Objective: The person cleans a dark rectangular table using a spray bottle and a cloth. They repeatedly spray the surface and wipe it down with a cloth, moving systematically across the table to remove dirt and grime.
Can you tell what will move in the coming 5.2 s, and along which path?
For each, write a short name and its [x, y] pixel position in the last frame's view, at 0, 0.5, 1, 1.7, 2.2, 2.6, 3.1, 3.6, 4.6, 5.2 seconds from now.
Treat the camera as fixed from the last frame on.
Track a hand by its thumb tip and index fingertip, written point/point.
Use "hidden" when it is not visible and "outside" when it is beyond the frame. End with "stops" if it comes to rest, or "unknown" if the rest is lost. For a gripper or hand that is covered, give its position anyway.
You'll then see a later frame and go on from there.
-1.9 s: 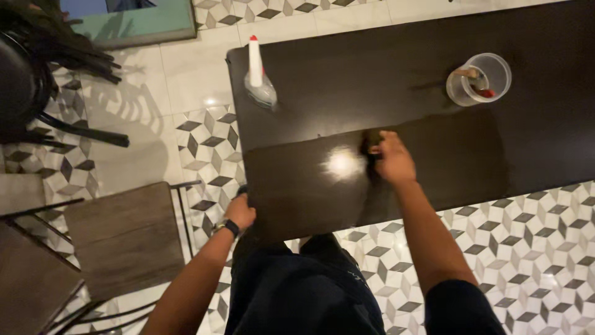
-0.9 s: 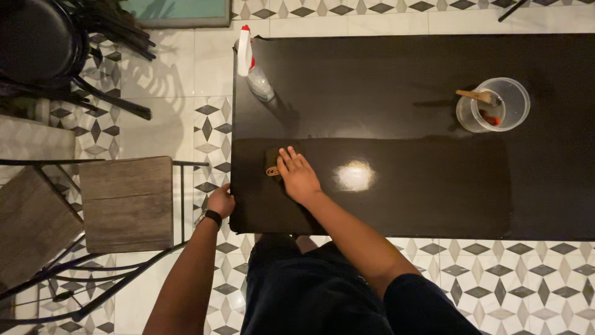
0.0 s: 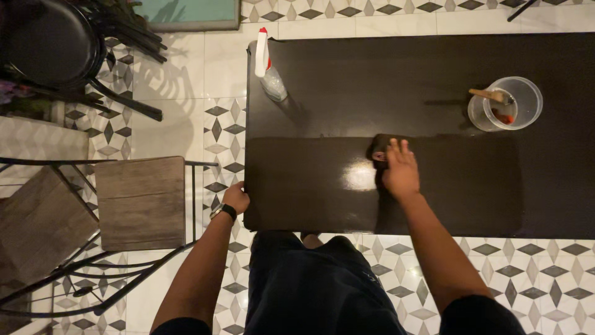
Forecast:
dark brown folded cloth: [382, 150] [263, 152] [242, 147] [239, 147] [238, 151] [238, 146] [235, 162] [326, 191] [255, 174] [296, 155]
left hand: [244, 194]/[248, 185] [246, 196]/[243, 192] [238, 196]/[236, 187] [236, 196]/[235, 190] [234, 199]/[237, 196] [240, 196]/[241, 194] [233, 179]/[238, 183] [242, 167]/[246, 169] stops
right hand: [390, 170]/[389, 146] [272, 169]/[263, 152] [246, 165]/[242, 148] [240, 165]/[240, 149] [234, 179]/[237, 156] [236, 166]/[238, 150] [229, 188]/[234, 168] [321, 205]/[330, 188] [259, 195]/[256, 168] [293, 172]/[292, 148]

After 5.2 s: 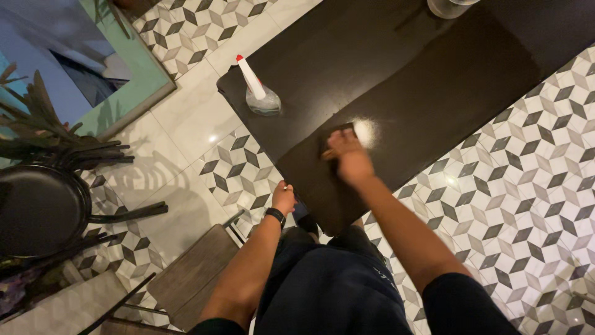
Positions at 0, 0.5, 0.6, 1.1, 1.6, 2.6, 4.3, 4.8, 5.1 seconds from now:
dark brown folded cloth: [336, 140] [326, 139] [324, 139] [287, 164] [324, 157] [379, 165] [410, 115] [443, 49] [438, 50]
left hand: [291, 185]/[292, 183] [278, 186]/[291, 187] [275, 187]/[291, 188] [267, 189]/[290, 189] [276, 187]/[292, 189] [296, 190]/[297, 194] [293, 188]/[300, 190] stops
right hand: [343, 156]/[329, 137] [343, 160]/[322, 141] [340, 160]/[319, 141] [303, 181]/[284, 165] [336, 179]/[321, 165] [389, 182]/[379, 164] [422, 130]/[411, 131] [455, 59]/[448, 50] [451, 62]/[437, 37]

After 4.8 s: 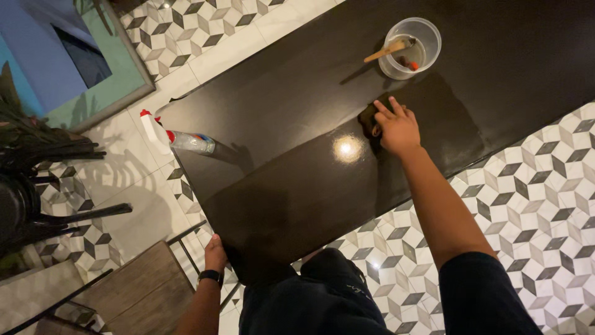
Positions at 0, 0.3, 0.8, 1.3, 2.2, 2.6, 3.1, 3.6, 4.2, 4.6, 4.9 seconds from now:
dark brown folded cloth: [376, 118] [371, 118] [369, 116] [321, 143] [209, 210] [202, 214] [198, 215] [197, 216] [194, 219] [190, 225] [187, 230]
left hand: [215, 231]/[226, 229] [215, 230]/[225, 228] [215, 231]/[226, 228] [217, 231]/[225, 230] [190, 224]/[204, 225] [195, 198]/[203, 198] [199, 190]/[202, 193] stops
right hand: [386, 130]/[380, 121] [383, 132]/[371, 106] [377, 129]/[369, 106] [320, 156]/[317, 136] [209, 228]/[201, 206] [199, 232]/[195, 209] [196, 238]/[190, 214] [202, 239]/[191, 214] [192, 235]/[191, 213] [195, 242]/[186, 220] [195, 249]/[184, 226]

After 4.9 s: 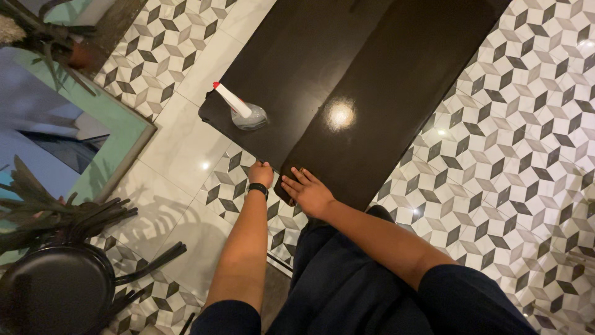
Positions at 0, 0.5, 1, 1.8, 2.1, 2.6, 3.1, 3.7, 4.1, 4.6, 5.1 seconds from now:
dark brown folded cloth: [287, 185] [313, 159] [328, 176] [371, 144] [372, 120] [341, 181] [342, 154] [318, 166] [313, 160] [312, 154] [306, 157]
clear spray bottle with white and red trigger: [244, 112] [244, 112] [244, 112] [244, 112] [244, 112] [244, 112] [247, 112] [250, 110] [231, 121] [209, 131] [201, 130]
left hand: [266, 163]/[266, 164] [267, 161]/[266, 165] [267, 161]/[263, 165] [270, 159]/[264, 166] [270, 160]/[253, 158] [249, 129]/[215, 104] [260, 113]/[243, 88] [257, 114]/[255, 90] [240, 121]/[243, 88] [222, 127]/[232, 101] [216, 125]/[225, 103]
right hand: [302, 199]/[283, 183] [324, 172]/[309, 155] [347, 201]/[325, 176] [374, 160]/[367, 138] [374, 139]/[373, 112] [335, 194]/[344, 173] [336, 168]/[347, 146] [313, 181]/[323, 157] [307, 174]/[319, 154] [305, 168]/[319, 149] [300, 172]/[315, 152]

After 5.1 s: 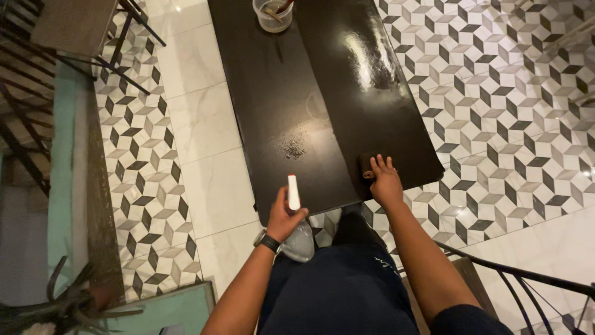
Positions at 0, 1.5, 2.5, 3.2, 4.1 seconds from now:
dark brown folded cloth: [371, 167] [304, 185] [325, 155] [338, 188] [309, 181]
clear spray bottle with white and red trigger: [297, 225] [267, 65] [263, 56] stops
left hand: [306, 209]/[294, 189] [274, 55]/[253, 34] [248, 130]/[229, 113] [255, 191]/[262, 194] [258, 208]/[259, 208]
right hand: [379, 181]/[373, 158] [316, 202]/[299, 181] [330, 174]/[328, 149] [341, 205]/[339, 180] [311, 198]/[310, 173]

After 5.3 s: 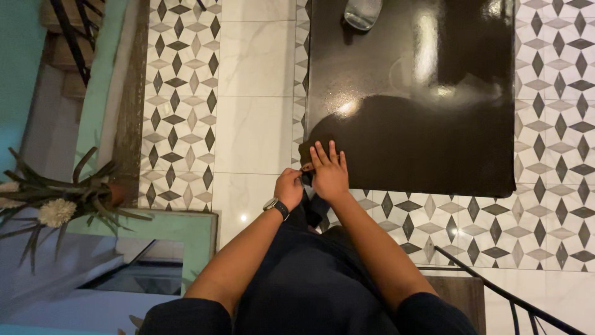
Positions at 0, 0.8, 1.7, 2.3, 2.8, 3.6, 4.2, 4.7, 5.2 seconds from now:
dark brown folded cloth: [313, 155] [367, 125] [363, 108] [415, 106] [301, 101] [362, 70] [419, 63] [322, 57] [425, 56]
left hand: [297, 178]/[301, 173] [305, 180]/[304, 169] [301, 175]/[302, 166] [299, 173]/[301, 165] [302, 167]/[303, 163] [299, 133]/[299, 131] [305, 112]/[305, 110] [308, 105]/[308, 115] [311, 104]/[309, 106]
right hand: [317, 172]/[312, 147] [362, 142]/[372, 116] [366, 126]/[365, 100] [410, 123]/[420, 96] [304, 122]/[300, 99] [361, 88]/[363, 66] [415, 83]/[424, 58] [323, 77]/[321, 53] [415, 76]/[427, 49]

